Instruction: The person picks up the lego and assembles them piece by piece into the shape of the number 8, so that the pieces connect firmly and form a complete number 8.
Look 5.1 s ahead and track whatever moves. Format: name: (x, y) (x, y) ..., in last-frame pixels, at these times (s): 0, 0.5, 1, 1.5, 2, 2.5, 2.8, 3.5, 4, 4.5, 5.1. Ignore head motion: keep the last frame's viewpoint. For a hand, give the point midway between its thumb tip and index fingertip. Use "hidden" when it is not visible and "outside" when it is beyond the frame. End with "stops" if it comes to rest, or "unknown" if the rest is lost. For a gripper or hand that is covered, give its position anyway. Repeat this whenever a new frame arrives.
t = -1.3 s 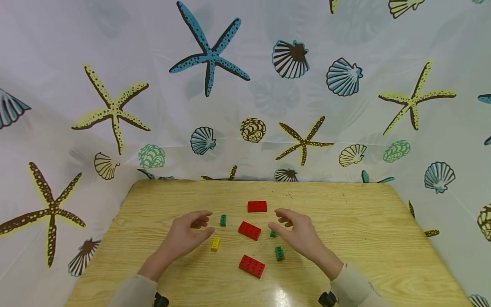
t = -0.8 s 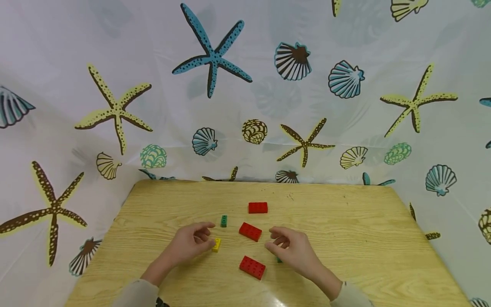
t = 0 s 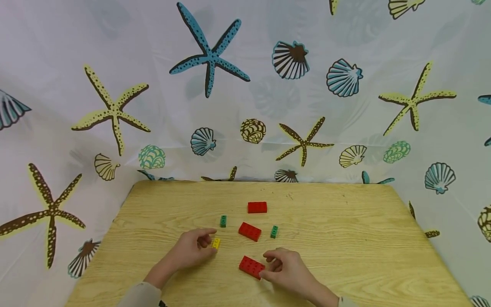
small yellow lego brick: (216, 244) (216, 244) (216, 244) (216, 244) (217, 247) (227, 250) (230, 251) (235, 254) (238, 255) stops
left hand: (207, 231) (209, 232) (209, 233) (210, 235) (211, 238) (220, 242) (224, 244) (228, 246) (231, 247) stops

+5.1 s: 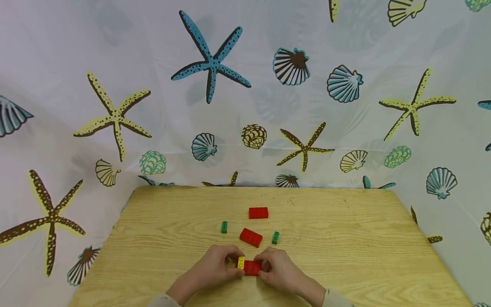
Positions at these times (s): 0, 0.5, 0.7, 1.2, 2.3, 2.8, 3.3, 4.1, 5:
right hand: (243, 256) (243, 256) (242, 256) (242, 256) (258, 243) (260, 243) (261, 245) stops

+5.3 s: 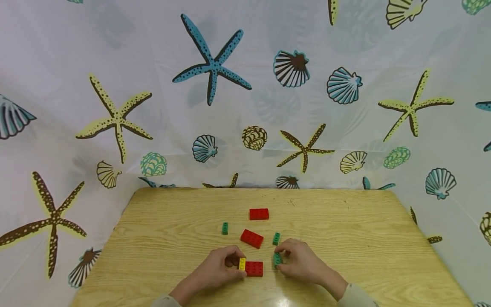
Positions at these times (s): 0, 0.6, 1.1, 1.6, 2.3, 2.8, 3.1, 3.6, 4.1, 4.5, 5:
small green lego brick: (278, 259) (270, 261) (266, 263) (262, 264) stops
right hand: (261, 249) (253, 251) (250, 252) (247, 254) (246, 255) (245, 255) (245, 255) (245, 256) (243, 249) (244, 238) (245, 233)

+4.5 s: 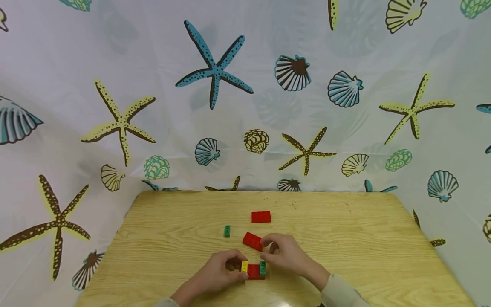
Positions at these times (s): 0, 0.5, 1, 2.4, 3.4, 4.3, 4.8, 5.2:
red lego brick: (254, 241) (254, 241) (254, 241) (256, 242) (258, 246) (256, 254) (254, 257) (253, 258)

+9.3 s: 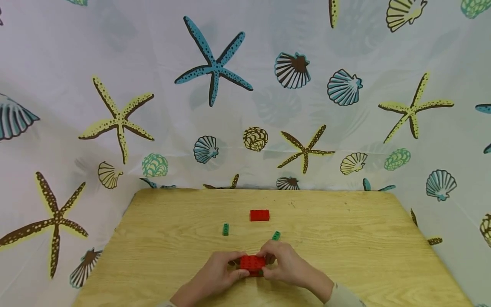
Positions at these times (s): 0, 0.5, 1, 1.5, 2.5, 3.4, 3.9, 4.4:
red lego brick: (254, 275) (254, 275) (254, 275) (254, 275) (250, 264) (252, 273) stops
small green lego brick: hidden hidden (261, 272) (261, 272) (257, 262) (260, 270) stops
red lego brick: (252, 263) (252, 262) (253, 263) (252, 263) (249, 253) (251, 261) stops
left hand: (238, 254) (238, 254) (238, 253) (238, 253) (234, 242) (236, 250) stops
right hand: (247, 253) (246, 253) (250, 242) (252, 237) (254, 223) (259, 227) stops

